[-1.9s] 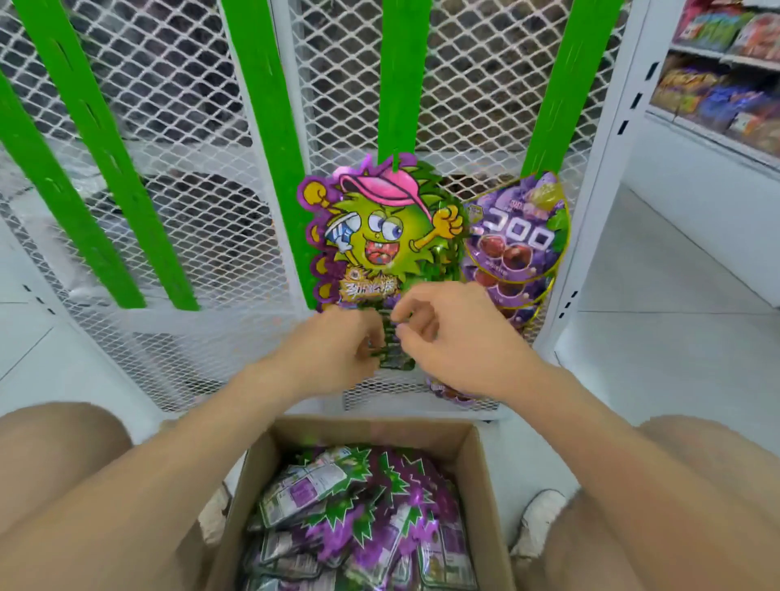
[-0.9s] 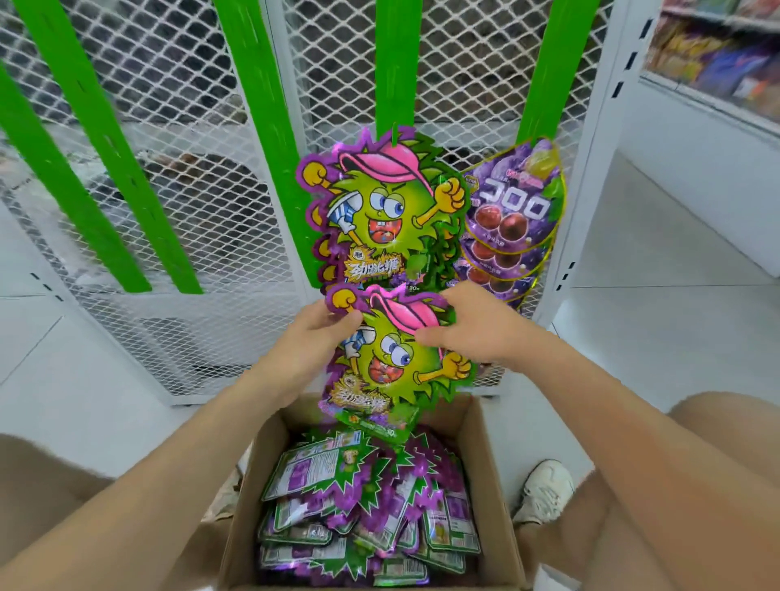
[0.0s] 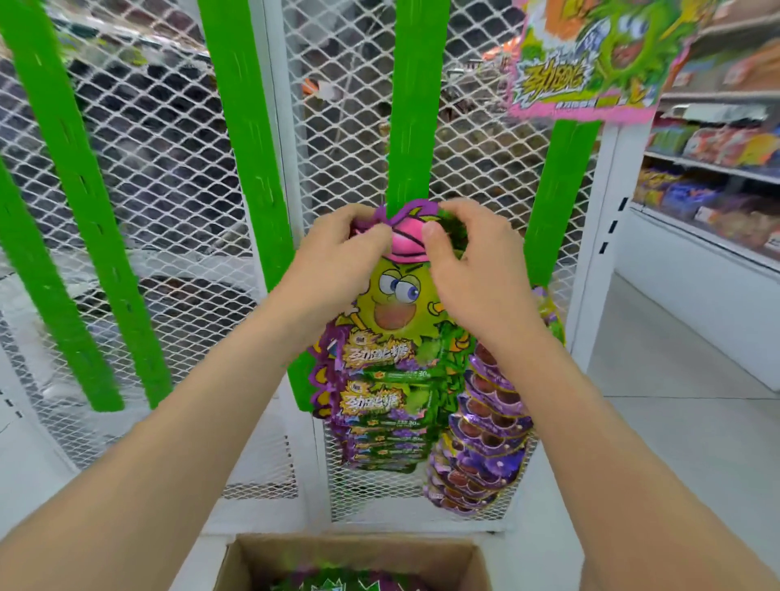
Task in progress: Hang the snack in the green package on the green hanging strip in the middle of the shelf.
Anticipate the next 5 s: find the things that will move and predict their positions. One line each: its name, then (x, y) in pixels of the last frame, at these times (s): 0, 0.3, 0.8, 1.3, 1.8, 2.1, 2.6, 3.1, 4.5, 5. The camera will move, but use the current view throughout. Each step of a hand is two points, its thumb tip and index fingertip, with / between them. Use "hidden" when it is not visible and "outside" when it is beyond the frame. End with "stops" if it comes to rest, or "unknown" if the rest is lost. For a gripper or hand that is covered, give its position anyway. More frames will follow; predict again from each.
green cartoon snack packet: (396, 299) (405, 310) (405, 338) (380, 341) stops
green cartoon snack packet: hidden hidden hidden hidden outside (372, 565) (385, 438) (425, 276) (395, 369) (395, 369)
left hand: (395, 238)/(401, 231) (410, 215)/(419, 239) (402, 245)/(406, 266) (374, 493)/(377, 476) outside (369, 551)/(366, 560) (362, 394)/(374, 384) (374, 191)/(388, 176) outside/(335, 572) outside
right hand: (428, 223)/(426, 215) (427, 226)/(440, 207) (422, 255)/(436, 239) (416, 464)/(410, 467) outside (421, 585)/(405, 530) (434, 408)/(423, 378) (451, 185)/(453, 183) (391, 563)/(401, 569) (359, 552)/(363, 551)

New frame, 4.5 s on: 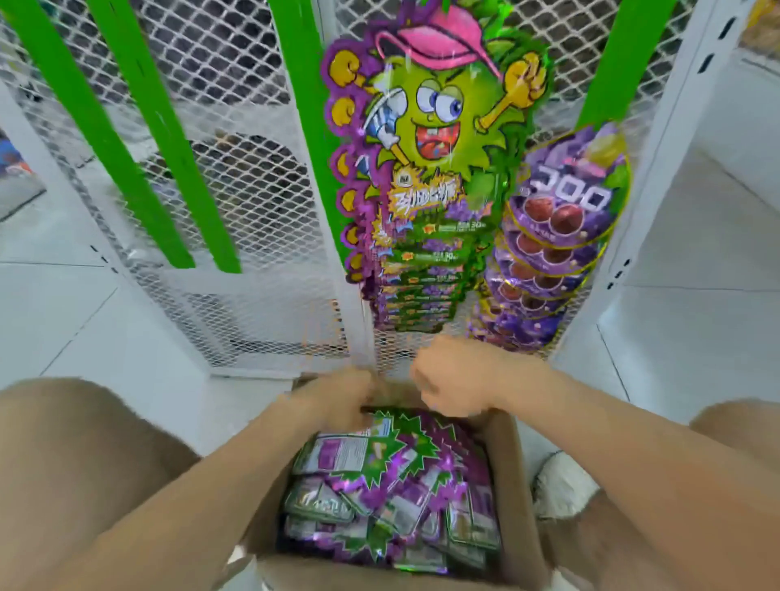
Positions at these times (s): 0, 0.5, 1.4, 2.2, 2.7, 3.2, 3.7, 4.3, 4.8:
green cartoon snack packet: (347, 453) (352, 453) (392, 404) (447, 128) (461, 56) (455, 94) (438, 166) stops
green cartoon snack packet: hidden hidden hidden hidden hidden hidden (388, 459) (394, 460) (408, 421)
left hand: (369, 415)/(383, 396) (375, 506)/(372, 446) (366, 391)/(385, 394) outside outside outside (406, 272)/(415, 262) (412, 498)/(404, 442) (395, 412)/(403, 404)
right hand: (430, 382)/(439, 387) (403, 380)/(405, 380) (434, 407)/(431, 386) outside/(495, 0) outside outside (422, 292)/(412, 290) (444, 402)/(449, 402) (451, 399)/(469, 394)

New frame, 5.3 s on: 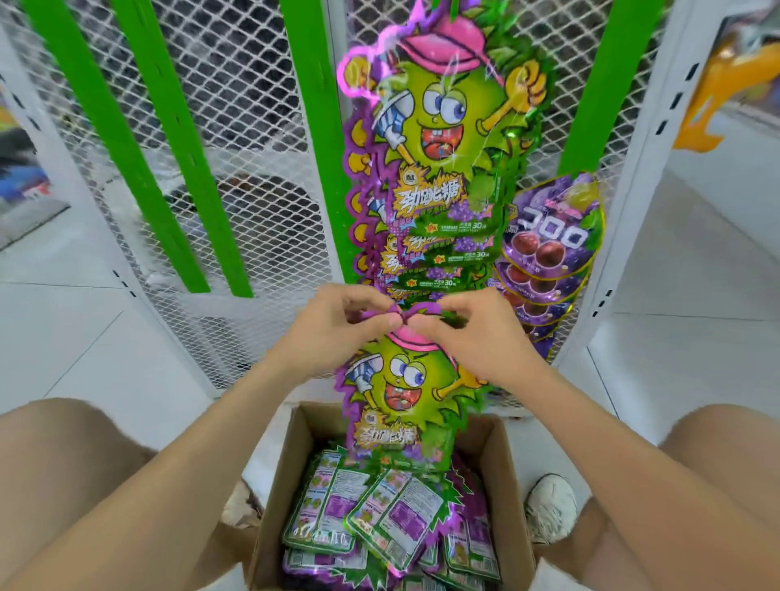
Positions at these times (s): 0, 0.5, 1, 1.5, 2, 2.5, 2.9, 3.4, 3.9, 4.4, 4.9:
green cartoon snack packet: (405, 390) (465, 134) outside outside (454, 52) stops
green cartoon snack packet: hidden hidden hidden hidden (422, 476) (418, 490) (423, 493) (427, 389) (455, 172) outside outside
left hand: (398, 319)/(398, 318) (431, 68)/(424, 49) outside outside (415, 197)/(425, 177) (428, 530)/(394, 492) (423, 530)/(424, 484) (407, 392)/(405, 380) (424, 48)/(428, 46) outside outside
right hand: (409, 315)/(417, 325) (483, 62)/(494, 38) outside outside (462, 213)/(450, 203) (459, 435)/(469, 431) (465, 424)/(470, 416) (461, 357)/(460, 358) (489, 108)/(483, 85) outside outside

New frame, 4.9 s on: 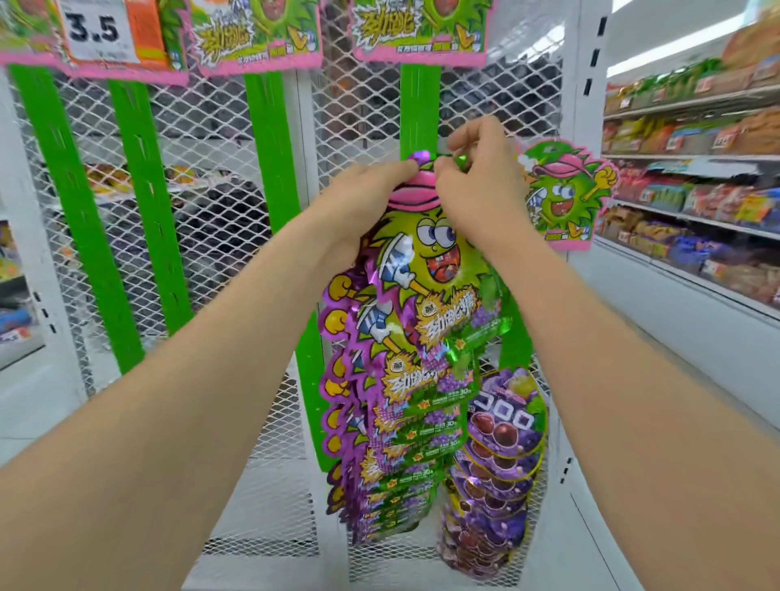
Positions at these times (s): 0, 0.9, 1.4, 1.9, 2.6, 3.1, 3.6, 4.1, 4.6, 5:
green cartoon snack packet: (436, 256) (432, 255) (428, 250) (422, 268) (393, 307) stops
green cartoon snack packet: outside outside outside outside outside outside outside (398, 516) (431, 315) (449, 218)
left hand: (425, 166)/(423, 190) (406, 160)/(416, 188) (411, 147)/(428, 185) (413, 169)/(415, 201) outside/(382, 583) outside outside (341, 490)/(349, 513) (385, 201)/(387, 170) (404, 109)/(403, 123)
right hand: (443, 159)/(451, 143) (440, 154)/(456, 136) (449, 148)/(462, 136) (439, 174)/(452, 153) outside outside outside/(445, 579) (448, 475)/(445, 492) (451, 231)/(442, 223) (475, 109)/(456, 93)

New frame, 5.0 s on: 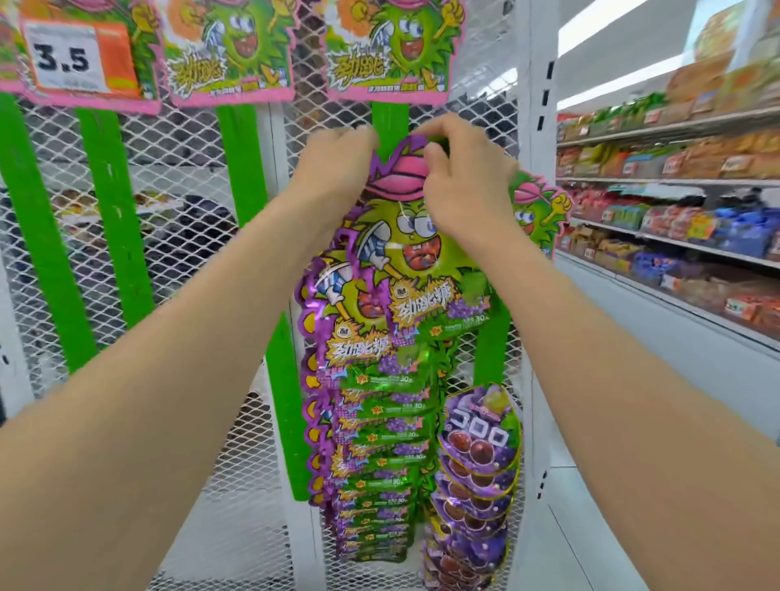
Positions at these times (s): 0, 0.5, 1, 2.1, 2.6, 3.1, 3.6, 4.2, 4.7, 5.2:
green cartoon snack packet: (417, 244) (409, 225) (384, 264) hidden hidden (360, 281) stops
green cartoon snack packet: hidden hidden hidden outside outside outside (395, 353) (402, 201) (414, 192) (396, 221)
left hand: (372, 142)/(371, 155) (402, 143)/(377, 163) (375, 182)/(367, 163) outside outside (343, 533)/(334, 539) (341, 240)/(349, 196) (372, 101)/(356, 113) (383, 93)/(371, 114) (370, 100)/(378, 117)
right hand: (438, 143)/(420, 128) (406, 126)/(399, 118) (403, 179)/(401, 163) outside outside (401, 559)/(411, 580) (418, 283)/(411, 275) (408, 96)/(407, 77) (406, 70)/(403, 65) (401, 108)/(407, 99)

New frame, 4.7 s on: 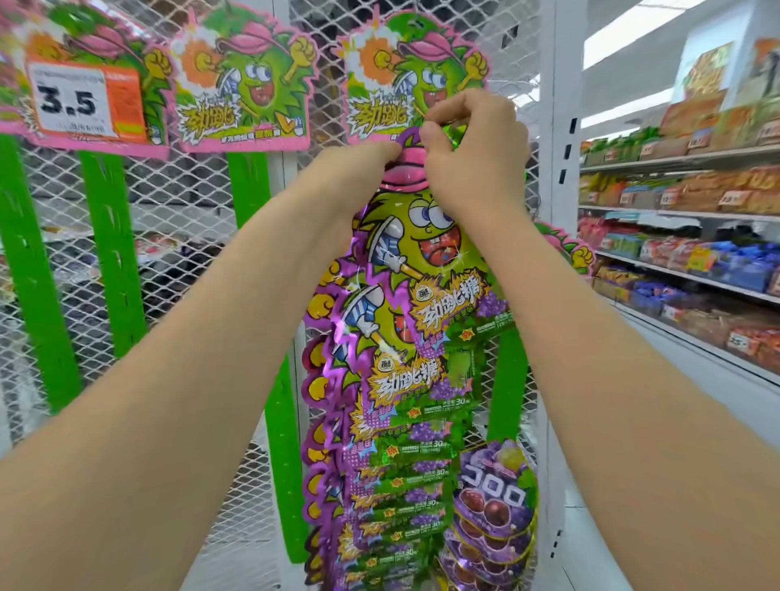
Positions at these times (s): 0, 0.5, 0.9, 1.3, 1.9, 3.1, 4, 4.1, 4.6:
green cartoon snack packet: (433, 244) (413, 273) (413, 277) hidden hidden hidden hidden hidden hidden
left hand: (404, 144)/(391, 165) (391, 151)/(398, 167) (363, 354)/(366, 324) outside outside (268, 534)/(267, 511) (265, 566)/outside (263, 570)/outside outside
right hand: (429, 122)/(426, 117) (423, 160)/(428, 151) (399, 414)/(385, 404) outside outside (326, 585)/(335, 588) outside outside outside

